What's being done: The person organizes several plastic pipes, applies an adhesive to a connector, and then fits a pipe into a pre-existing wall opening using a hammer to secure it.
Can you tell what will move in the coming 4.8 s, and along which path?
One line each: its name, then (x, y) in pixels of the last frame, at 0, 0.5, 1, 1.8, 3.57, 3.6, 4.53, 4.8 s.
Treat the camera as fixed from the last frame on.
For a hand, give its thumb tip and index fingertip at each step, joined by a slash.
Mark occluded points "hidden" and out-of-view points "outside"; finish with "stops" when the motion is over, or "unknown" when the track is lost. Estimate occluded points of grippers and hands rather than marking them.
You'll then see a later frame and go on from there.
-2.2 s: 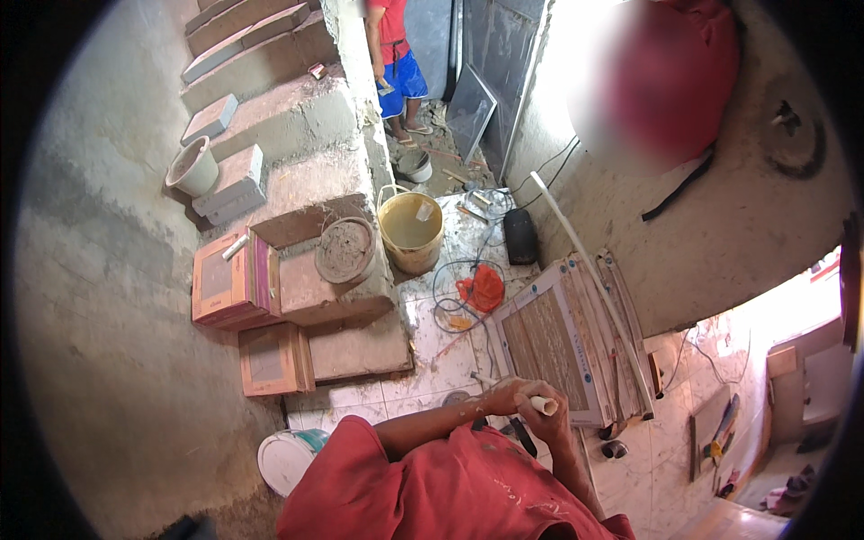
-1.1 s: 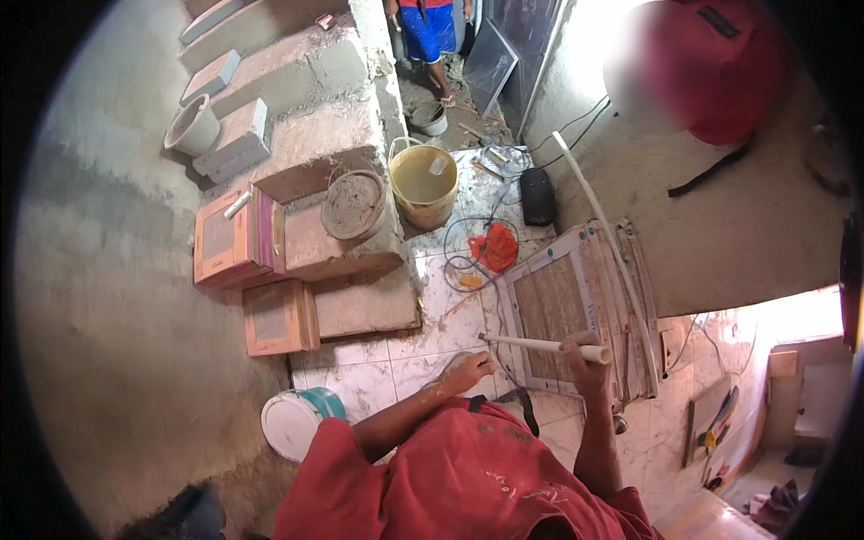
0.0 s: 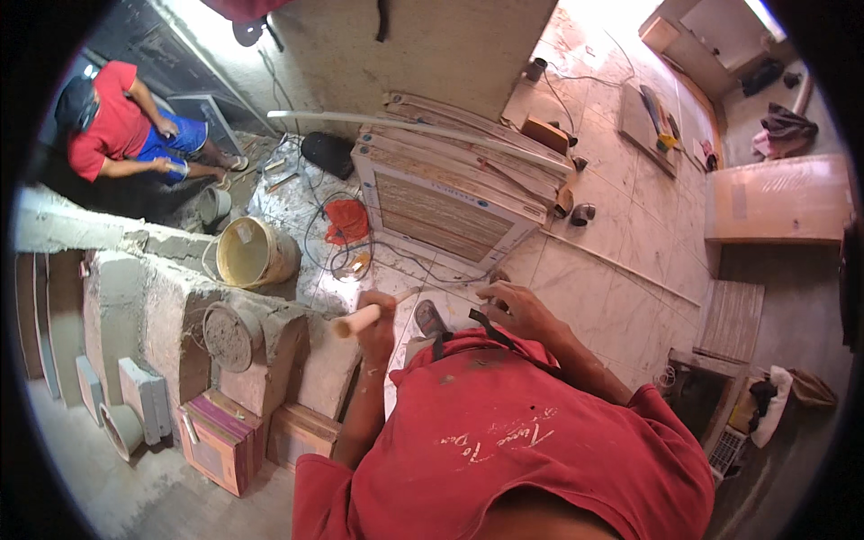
white PVC pipe with gray elbow fitting: (378, 310) (472, 260) (566, 248) (527, 314) (617, 243) (617, 241) (618, 235) (600, 252)
left hand: (391, 300)/(387, 304) (477, 244)/(462, 252) (568, 239)/(548, 255) (523, 309)/(517, 325) (613, 213)/(614, 234) (614, 211)/(615, 231) (588, 233)/(582, 234) (578, 243)/(573, 241)
right hand: (487, 311)/(482, 294) (549, 257)/(543, 249) (569, 255)/(562, 248) (598, 271)/(595, 266) (553, 175)/(543, 164) (555, 174)/(544, 163) (646, 230)/(638, 228) (621, 249)/(612, 246)

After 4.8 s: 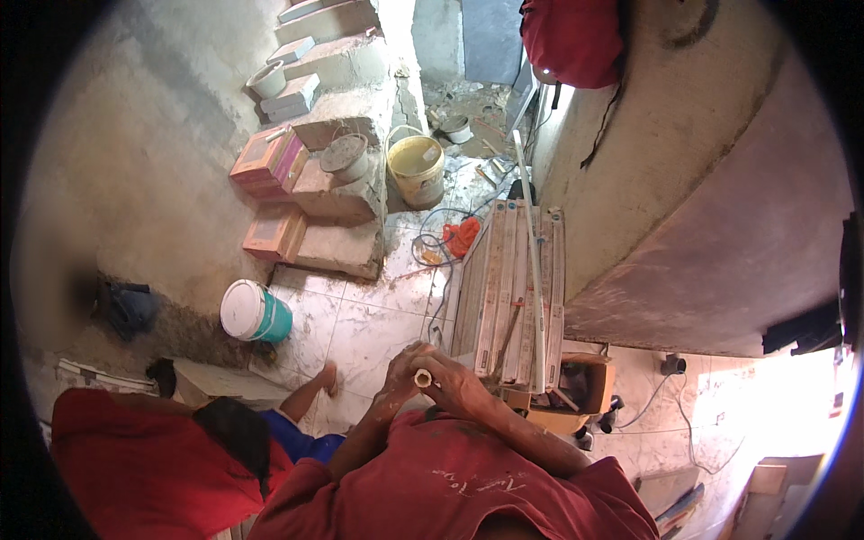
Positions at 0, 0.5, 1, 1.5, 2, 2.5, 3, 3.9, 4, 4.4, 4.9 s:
white PVC pipe with gray elbow fitting: (423, 378) (389, 328) (361, 291) (358, 287) (346, 278) (337, 259) (334, 255) (338, 257) (343, 257) (332, 258) (289, 277)
left hand: (438, 371)/(436, 361) (400, 333)/(400, 326) (366, 295)/(369, 284) (370, 304)/(374, 286) (360, 294)/(362, 276) (343, 263)/(345, 256) (341, 257)/(345, 243) (332, 259)/(327, 247) (333, 259)/(330, 253) (318, 244)/(326, 237) (200, 257)/(203, 248)
right hand: (420, 385)/(417, 366) (376, 331)/(374, 316) (367, 306)/(372, 281) (341, 289)/(340, 265) (334, 279)/(336, 258) (381, 315)/(384, 309) (375, 303)/(381, 292) (338, 271)/(348, 260) (338, 270)/(347, 257) (329, 270)/(339, 258) (339, 282)/(342, 283)

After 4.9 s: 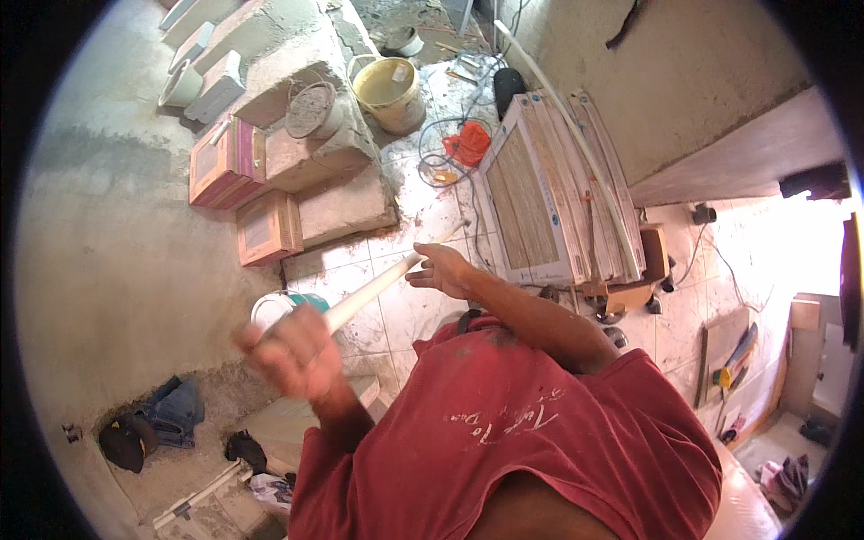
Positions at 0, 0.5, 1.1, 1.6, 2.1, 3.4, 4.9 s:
white PVC pipe with gray elbow fitting: (378, 285) (372, 236) (457, 159) (492, 194) (458, 231) (422, 227) (384, 217)
left hand: (264, 354)/(259, 338) (249, 452)/(250, 443) (388, 340)/(379, 344) (401, 213)/(413, 176) (383, 207)/(428, 142) (369, 198)/(412, 211) (326, 214)/(338, 201)
right hand: (415, 252)/(413, 251) (412, 165)/(418, 159) (452, 95)/(448, 98) (454, 226)/(462, 232) (447, 246)/(457, 239) (525, 229)/(520, 211) (544, 295)/(546, 281)

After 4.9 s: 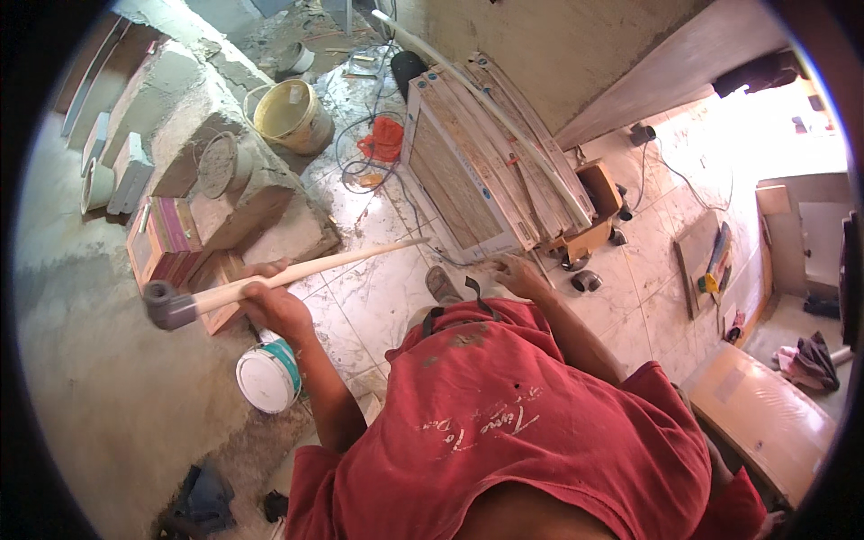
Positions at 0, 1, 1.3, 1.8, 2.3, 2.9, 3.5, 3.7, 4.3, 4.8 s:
white PVC pipe with gray elbow fitting: (300, 271) (319, 307) (336, 305) (362, 301) (361, 320) (301, 332) (139, 227) (138, 177) (165, 50) outside
left hand: (244, 294)/(254, 271) (125, 344)/(128, 332) (147, 336)/(166, 321) (172, 317)/(187, 310) (191, 333)/(200, 314) (129, 364)/(159, 346) (107, 238)/(120, 249) (103, 192)/(117, 205) (152, 50)/(155, 62) outside
right hand: (495, 276)/(493, 260) (529, 271)/(533, 258) (502, 288)/(512, 277) (513, 291)/(520, 285) (500, 315)/(503, 302) (456, 302)/(447, 282) (468, 248)/(468, 246) (450, 252)/(452, 251) (400, 95)/(404, 95) (336, 5)/(340, 7)

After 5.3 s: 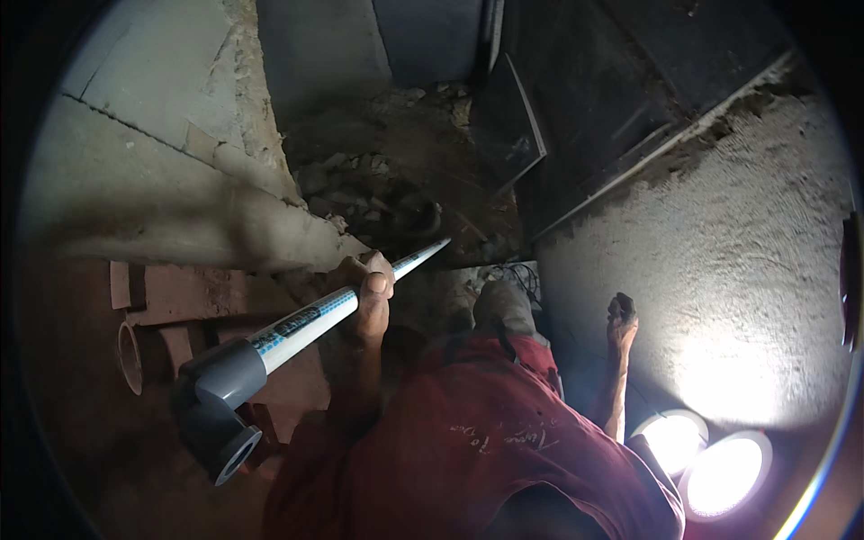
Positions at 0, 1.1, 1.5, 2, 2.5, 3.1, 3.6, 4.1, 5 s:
white PVC pipe with gray elbow fitting: (365, 289) outside (344, 0) outside outside outside outside outside (381, 10)
left hand: (369, 278)/(371, 290) (353, 28)/(350, 39) (342, 23)/(341, 26) (347, 6)/(340, 13) (357, 1)/(350, 9) (368, 5)/(363, 8) (359, 5)/(358, 4) (364, 10)/(361, 12) (391, 26)/(390, 29)
right hand: (610, 298)/(615, 291) (592, 74)/(599, 76) (574, 73)/(578, 77) (482, 103)/(483, 105) (463, 66)/(464, 68) (431, 107)/(433, 110) (365, 97)/(368, 102) (375, 95)/(377, 100) (376, 110)/(380, 115)

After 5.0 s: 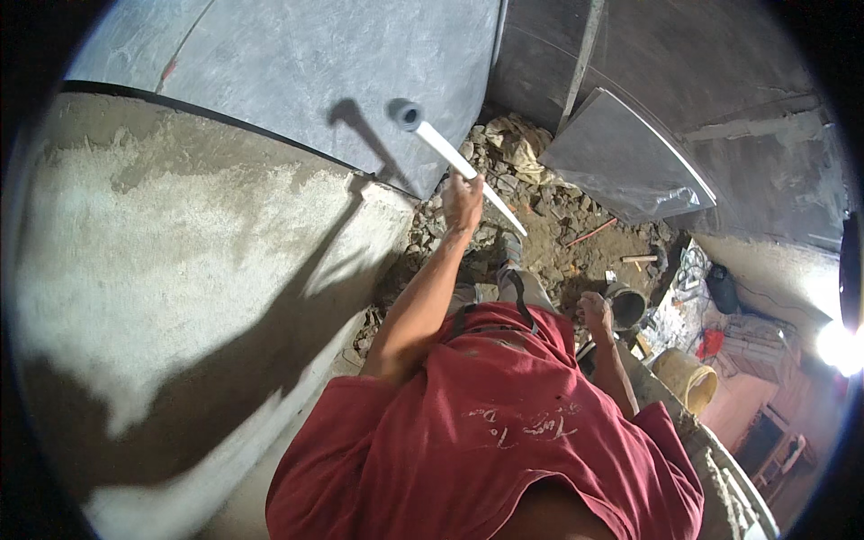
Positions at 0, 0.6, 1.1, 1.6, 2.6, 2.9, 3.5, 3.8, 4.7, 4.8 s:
white PVC pipe with gray elbow fitting: (467, 171) (473, 156) stops
left hand: (484, 175)/(469, 174) (472, 152)/(456, 155) (472, 322)/(470, 313) (434, 343)/(435, 340) (397, 190)/(392, 185) (381, 167)/(369, 164) (368, 165)/(352, 160) (370, 171)/(355, 166) (371, 163)/(358, 159) (372, 162)/(361, 157)
right hand: (585, 300)/(583, 295) (599, 295)/(597, 292) (542, 313)/(539, 304) (516, 338)/(520, 332) (468, 218)/(467, 211) (462, 213)/(460, 207) (453, 213)/(450, 208) (452, 214)/(449, 208) (464, 215)/(461, 211) (468, 214)/(463, 210)

